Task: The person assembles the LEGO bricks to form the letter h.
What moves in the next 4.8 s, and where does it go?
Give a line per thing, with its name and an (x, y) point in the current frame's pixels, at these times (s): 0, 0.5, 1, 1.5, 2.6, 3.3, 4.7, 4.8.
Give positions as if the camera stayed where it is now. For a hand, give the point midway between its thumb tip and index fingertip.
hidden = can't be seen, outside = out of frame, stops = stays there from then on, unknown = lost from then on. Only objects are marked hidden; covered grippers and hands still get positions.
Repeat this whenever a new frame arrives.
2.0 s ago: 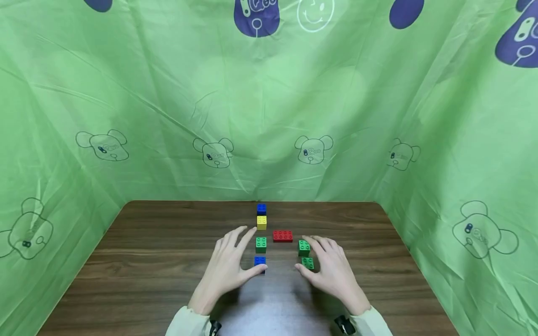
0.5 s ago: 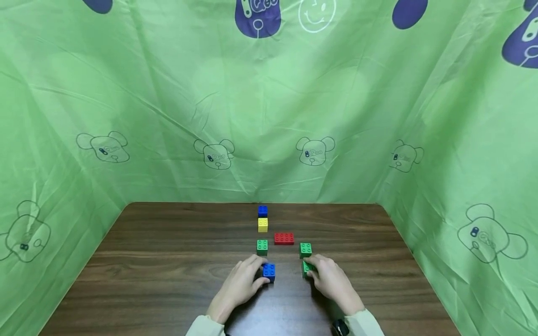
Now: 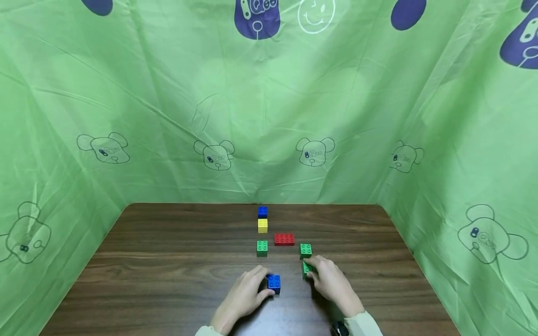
green square brick: (307, 269) (306, 269) (301, 269) (280, 273) (274, 280) stops
right hand: (306, 271) (305, 270) (301, 267) (277, 274) (270, 280) stops

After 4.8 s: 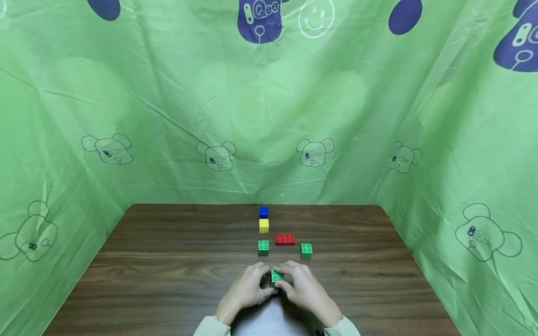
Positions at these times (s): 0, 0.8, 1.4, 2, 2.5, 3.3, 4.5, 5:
blue square brick: (279, 289) (252, 274) (229, 261) (206, 273) (206, 277) stops
green square brick: (277, 277) (276, 275) (226, 247) (202, 261) (201, 267) stops
left hand: (274, 285) (273, 282) (224, 254) (198, 266) (197, 271) (217, 224) (263, 250) (264, 252)
right hand: (273, 278) (272, 275) (300, 243) (303, 248) stops

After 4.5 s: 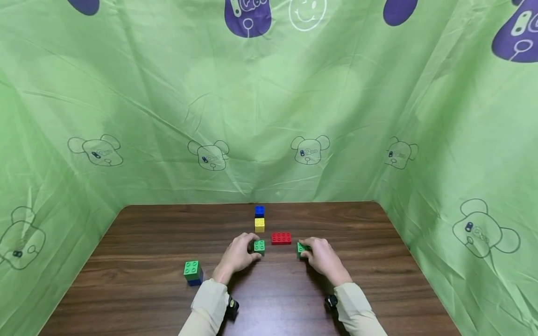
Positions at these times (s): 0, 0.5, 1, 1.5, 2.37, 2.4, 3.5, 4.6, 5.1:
green square brick: (259, 247) (260, 249) (266, 251) (278, 273) (280, 279) (281, 280) stops
green square brick: (301, 249) (301, 249) (301, 249) (301, 249) (301, 249) (301, 249) (280, 274) stops
left hand: (259, 250) (259, 252) (265, 255) (277, 277) (280, 285) stops
right hand: (299, 249) (299, 249) (299, 250) (299, 249) (300, 249) (299, 249) (277, 274) stops

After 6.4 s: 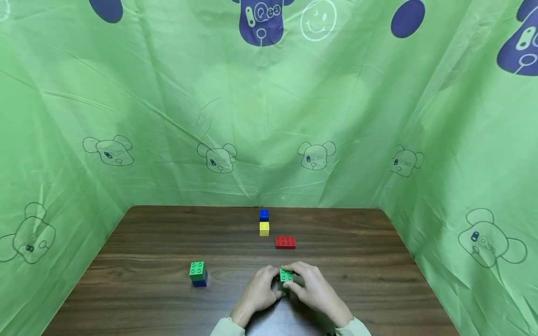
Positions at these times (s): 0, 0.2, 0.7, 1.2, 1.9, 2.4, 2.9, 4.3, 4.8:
blue square brick: (200, 283) (200, 283) (200, 283) (200, 283) (206, 281) (237, 278) (272, 285) stops
green square brick: (198, 272) (198, 272) (198, 272) (198, 272) (201, 269) (235, 263) (271, 273) stops
green square brick: (285, 288) (286, 289) (300, 277) (303, 278) (301, 279) (301, 279) stops
green square brick: (286, 276) (287, 277) (304, 265) (306, 267) (305, 267) (304, 267) (302, 268) stops
left hand: (283, 288) (281, 284) (207, 254) (191, 273) (199, 273) (233, 268) (270, 278) stops
right hand: (282, 279) (282, 279) (301, 266) (304, 266) (304, 268) (303, 268) (301, 270) (303, 243) (291, 221)

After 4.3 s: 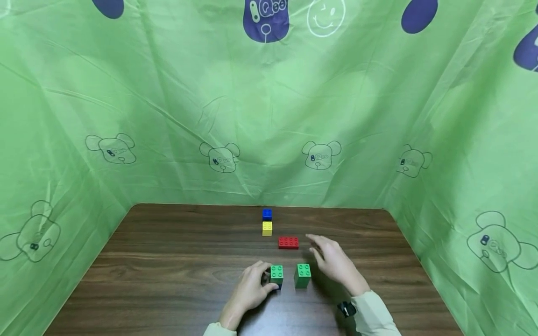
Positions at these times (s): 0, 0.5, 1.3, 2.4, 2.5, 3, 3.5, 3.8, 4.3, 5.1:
blue square brick: (278, 287) (278, 287) (278, 287) (279, 287) (280, 288) (287, 286) stops
red rectangular brick: (288, 243) (288, 243) (285, 244) (292, 234) (293, 234) (293, 255) (294, 267) stops
left hand: (275, 280) (274, 282) (274, 283) (275, 283) (276, 282) (283, 282) stops
right hand: (307, 244) (294, 222) (284, 238) (288, 238) (288, 237) (288, 259) (288, 272) stops

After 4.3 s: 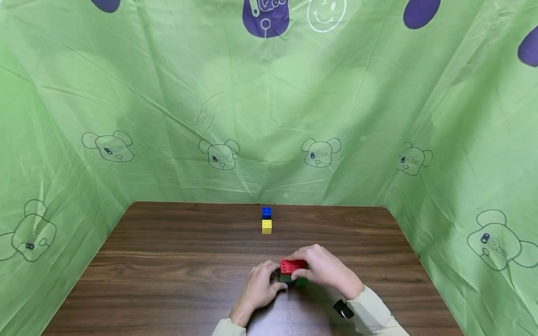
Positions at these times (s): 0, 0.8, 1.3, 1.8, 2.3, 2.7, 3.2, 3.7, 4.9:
left hand: (284, 280) (286, 279) (285, 278) (285, 279) (285, 278) (288, 271) stops
right hand: (286, 271) (288, 269) (289, 268) (289, 271) (289, 272) (288, 270) (299, 265) stops

